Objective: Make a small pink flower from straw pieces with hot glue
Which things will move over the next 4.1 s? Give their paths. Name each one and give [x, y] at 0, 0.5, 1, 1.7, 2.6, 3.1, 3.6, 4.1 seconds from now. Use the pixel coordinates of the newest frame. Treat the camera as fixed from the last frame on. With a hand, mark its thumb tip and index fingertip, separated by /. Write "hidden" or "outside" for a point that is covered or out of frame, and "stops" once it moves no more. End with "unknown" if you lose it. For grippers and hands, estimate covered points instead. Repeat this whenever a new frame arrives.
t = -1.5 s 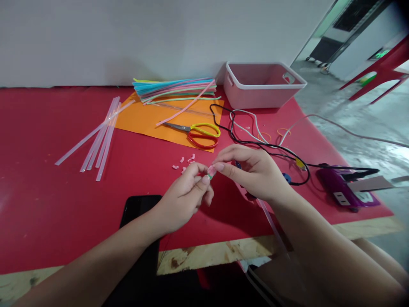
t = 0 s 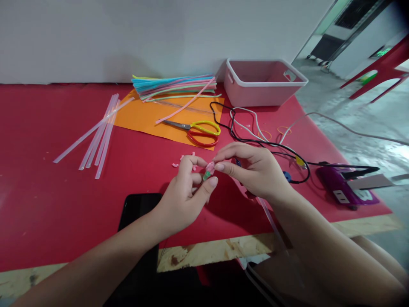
pink flower with green base on wire stem: [209, 171] [213, 170] [209, 173] [212, 171] [211, 171] [210, 171] [211, 171] [185, 147]
left hand: [215, 177]/[207, 172] [215, 174]/[208, 176] [207, 166]/[202, 181] [215, 177]/[206, 181] [216, 174]/[204, 180] [215, 175]/[205, 179] [217, 175]/[205, 179] [190, 151]/[187, 163]
right hand: [215, 167]/[214, 164] [216, 162]/[216, 162] [216, 159]/[212, 162] [218, 156]/[218, 158] [214, 168]/[208, 165] [214, 167]/[210, 169] [214, 165]/[211, 168] [212, 170]/[205, 170]

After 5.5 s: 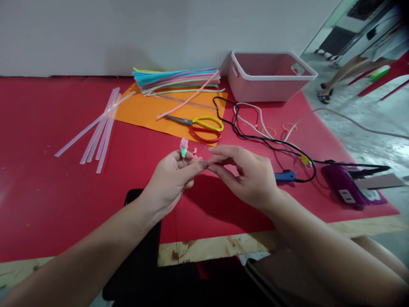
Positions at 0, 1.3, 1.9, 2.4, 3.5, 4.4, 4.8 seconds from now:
small pink petal piece: [206, 165] [210, 164] [209, 163] [210, 163] [216, 172] [214, 165] [214, 168]
left hand: [208, 159]/[194, 159] [209, 159]/[190, 161] [209, 162]/[189, 159] [210, 165]/[189, 160] [215, 170]/[195, 164] [214, 165]/[197, 158] [213, 169]/[193, 160]
right hand: [213, 166]/[210, 152] [216, 167]/[214, 168] [214, 167]/[212, 166] [214, 166]/[212, 165] [220, 173]/[220, 176] [217, 169]/[217, 167] [215, 171]/[218, 171]

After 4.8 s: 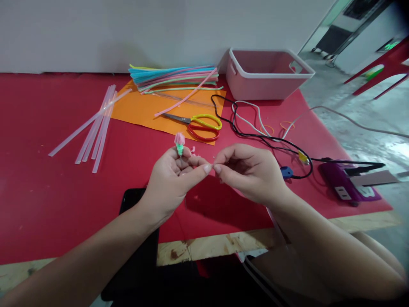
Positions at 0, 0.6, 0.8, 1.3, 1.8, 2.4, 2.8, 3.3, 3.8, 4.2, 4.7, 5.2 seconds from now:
pink flower with green base on wire stem: [180, 142] [189, 146] [195, 155] [202, 157] [205, 161] [205, 161] [205, 160] [206, 160] [206, 159] [207, 161] [208, 158] [212, 165]
small pink petal piece: [213, 166] [211, 158] [212, 156] [208, 161] [209, 161] [209, 159] [212, 158] [210, 159] hidden hidden hidden hidden
left hand: [211, 167]/[191, 159] [199, 153]/[208, 158] [201, 160]/[206, 171] [205, 165]/[200, 178] [208, 169]/[201, 181] [207, 169]/[202, 182] [206, 167]/[197, 182] [205, 170]/[199, 183] [207, 168]/[205, 180] [210, 171]/[205, 180] [210, 167]/[209, 179] [215, 174]/[215, 183]
right hand: [214, 170]/[217, 169] [222, 161]/[218, 164] [223, 158]/[218, 161] [220, 161]/[215, 163] [218, 163]/[213, 163] [217, 160]/[213, 158] [220, 160]/[216, 160] [215, 162]/[211, 160] [219, 162]/[217, 155] [215, 163]/[212, 158] [221, 166]/[221, 146] [218, 166]/[216, 160]

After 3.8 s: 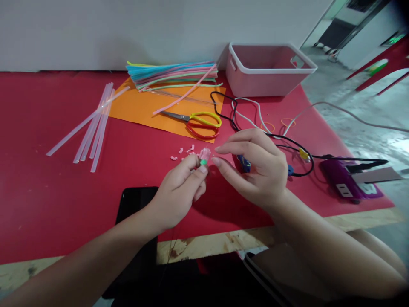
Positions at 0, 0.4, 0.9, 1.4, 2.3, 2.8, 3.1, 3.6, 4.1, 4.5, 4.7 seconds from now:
pink flower with green base on wire stem: [204, 157] [206, 159] [206, 156] [210, 163] [223, 176] [189, 139] [170, 134] [170, 139] [180, 145] [181, 141] [176, 138]
left hand: [206, 166]/[204, 178] [209, 169]/[204, 179] [209, 165]/[208, 177] [214, 172]/[214, 181] [225, 190]/[217, 199] [193, 148]/[198, 161] [174, 142]/[179, 150] [186, 148]/[173, 158] [196, 149]/[191, 160] [204, 160]/[194, 159] [205, 160]/[191, 159]
right hand: [218, 160]/[216, 153] [214, 161]/[211, 157] [219, 164]/[219, 144] [217, 164]/[214, 158] [229, 178]/[215, 167] [227, 147]/[222, 134] [203, 163]/[197, 162] [194, 163]/[191, 162] [209, 161]/[203, 163] [209, 161]/[202, 160] [207, 162]/[202, 159]

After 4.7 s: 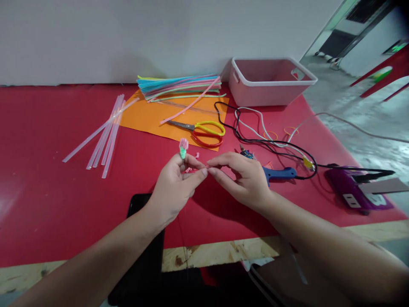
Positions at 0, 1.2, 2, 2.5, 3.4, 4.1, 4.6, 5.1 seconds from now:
pink flower with green base on wire stem: [183, 148] [195, 153] [212, 162] [213, 164] [216, 167] [216, 167] [222, 174] [234, 190]
small pink petal piece: [207, 167] [211, 176] [218, 163] [216, 163] hidden hidden hidden hidden
left hand: [211, 169]/[198, 167] [219, 179]/[198, 174] [211, 169]/[217, 185] [214, 173]/[218, 189] [217, 176]/[221, 194] [218, 178]/[220, 193] [223, 187]/[220, 206] [230, 203]/[223, 226]
right hand: [213, 170]/[208, 168] [214, 174]/[215, 175] [220, 163]/[224, 165] [218, 167]/[222, 168] [228, 166]/[231, 160] [220, 174]/[223, 164] [224, 187]/[212, 170] [234, 207]/[220, 193]

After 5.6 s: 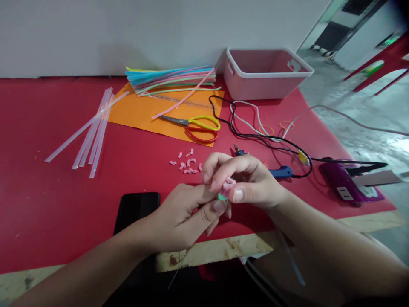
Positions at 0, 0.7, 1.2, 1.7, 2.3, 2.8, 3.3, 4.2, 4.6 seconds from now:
pink flower with green base on wire stem: [227, 188] [226, 176] [210, 209] [199, 171] [197, 169] [199, 172] [199, 176] [199, 177] [198, 179]
left hand: [226, 202]/[224, 223] [237, 207]/[240, 198] [223, 231]/[216, 194] [200, 165]/[193, 169] [199, 171]/[201, 170] [203, 171]/[208, 180] [203, 171]/[207, 180] [200, 169]/[207, 185] [202, 170]/[199, 196]
right hand: [229, 200]/[213, 191] [280, 184]/[262, 176] [206, 220]/[195, 200] [204, 171]/[192, 158] [199, 171]/[195, 163] [203, 174]/[196, 164] [202, 177]/[195, 163] [200, 172]/[196, 170] [197, 176]/[191, 167]

